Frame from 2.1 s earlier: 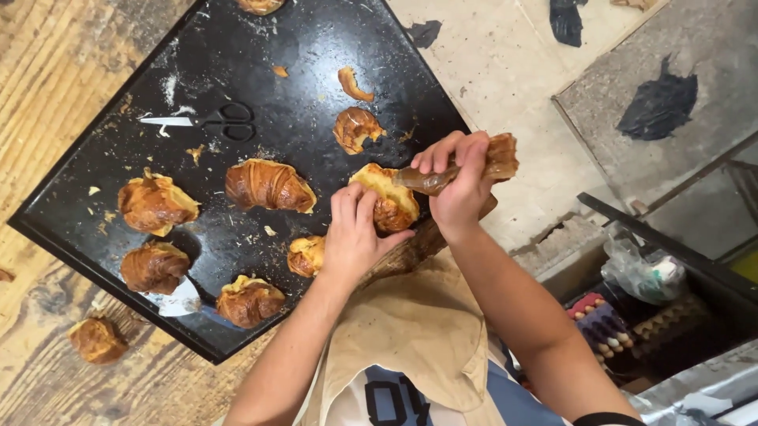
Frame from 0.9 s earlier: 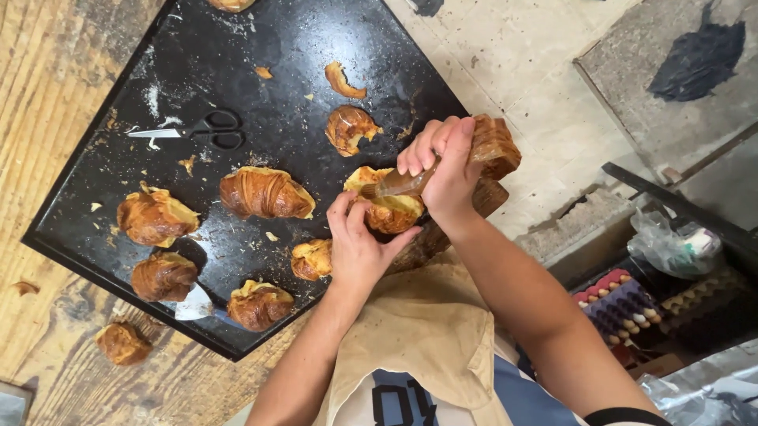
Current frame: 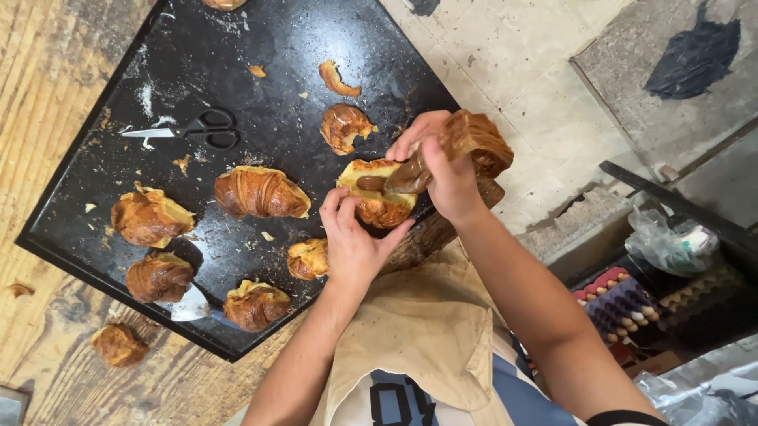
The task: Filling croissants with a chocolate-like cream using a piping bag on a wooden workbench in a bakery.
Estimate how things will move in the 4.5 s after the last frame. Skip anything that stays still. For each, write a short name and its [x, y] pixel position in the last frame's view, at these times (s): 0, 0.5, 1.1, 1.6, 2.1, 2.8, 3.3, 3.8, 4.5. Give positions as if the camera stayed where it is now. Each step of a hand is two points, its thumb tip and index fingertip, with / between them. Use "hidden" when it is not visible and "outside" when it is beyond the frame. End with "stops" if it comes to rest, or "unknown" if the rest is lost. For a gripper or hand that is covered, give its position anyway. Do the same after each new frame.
piping bag with brown cream: [456, 151] [465, 146] [472, 139] [479, 143] [473, 138] [476, 119] [496, 206] [462, 280] [411, 388]
left hand: [406, 218]/[359, 196] [409, 217]/[360, 193] [410, 216]/[361, 188] [410, 215]/[359, 186] [409, 215]/[360, 187] [410, 215]/[364, 189] [389, 238]/[367, 213] [116, 365]/[70, 377] [144, 392]/[103, 362]
right hand: [437, 135]/[416, 132] [453, 128]/[435, 153] [473, 120]/[447, 153] [489, 126]/[460, 162] [482, 115]/[453, 153] [509, 83]/[469, 120] [581, 149]/[584, 188] unknown

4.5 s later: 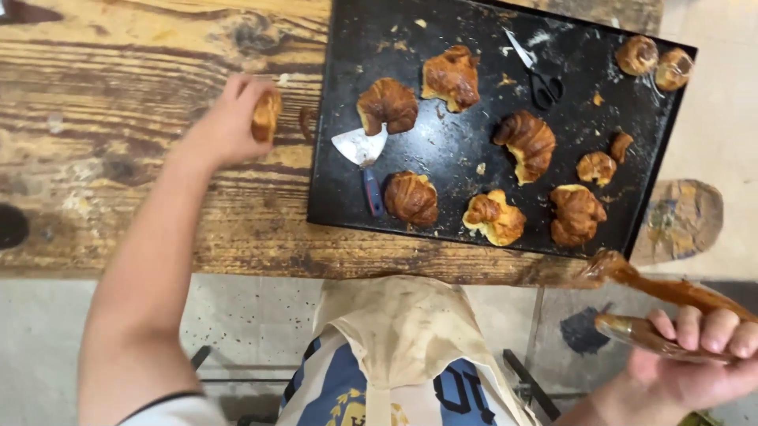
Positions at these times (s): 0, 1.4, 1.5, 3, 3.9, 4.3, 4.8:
piping bag with brown cream: [693, 314] [654, 309] [677, 344] outside [635, 209] [651, 290] [533, 277]
small golden croissant: [265, 115] [427, 210] stops
left hand: [267, 156]/[278, 97] [487, 240]/[491, 216] [562, 263]/[574, 304] outside [699, 133]/[682, 137] [609, 227]/[567, 235] [401, 226]/[429, 198]
right hand: outside/[732, 351] [695, 346]/[649, 354] [672, 388]/[632, 394] [545, 231]/[557, 226] [585, 262]/[546, 298] outside/[701, 382] [576, 254]/[543, 271]

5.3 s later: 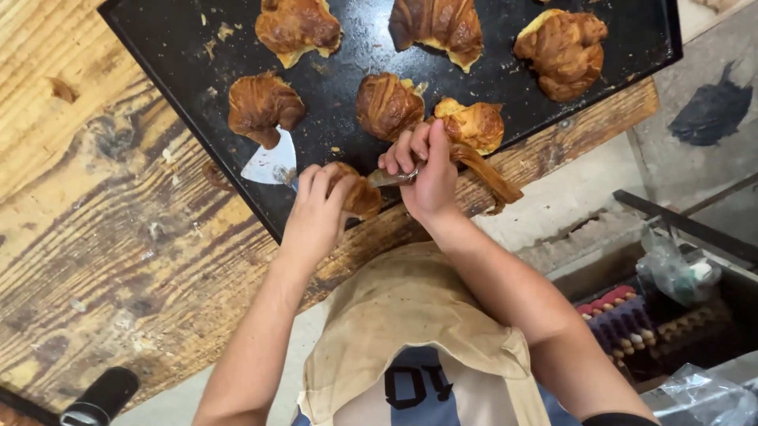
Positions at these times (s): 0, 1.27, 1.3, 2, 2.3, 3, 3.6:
piping bag with brown cream: [456, 160] [415, 154] [414, 154] [420, 157] [425, 159] [446, 168] [596, 245]
small golden croissant: [354, 193] [342, 189] [341, 189] [344, 189] [343, 189] [344, 180] [339, 199]
left hand: [344, 203]/[351, 178] [344, 208]/[347, 201] [344, 209]/[347, 201] [342, 207]/[346, 200] [342, 205]/[344, 199] [344, 194]/[341, 178] [366, 218]/[357, 193]
right hand: [442, 123]/[424, 160] [392, 120]/[372, 159] [392, 120]/[372, 159] [407, 124]/[389, 167] [415, 126]/[397, 166] [435, 136]/[421, 178] [602, 247]/[580, 298]

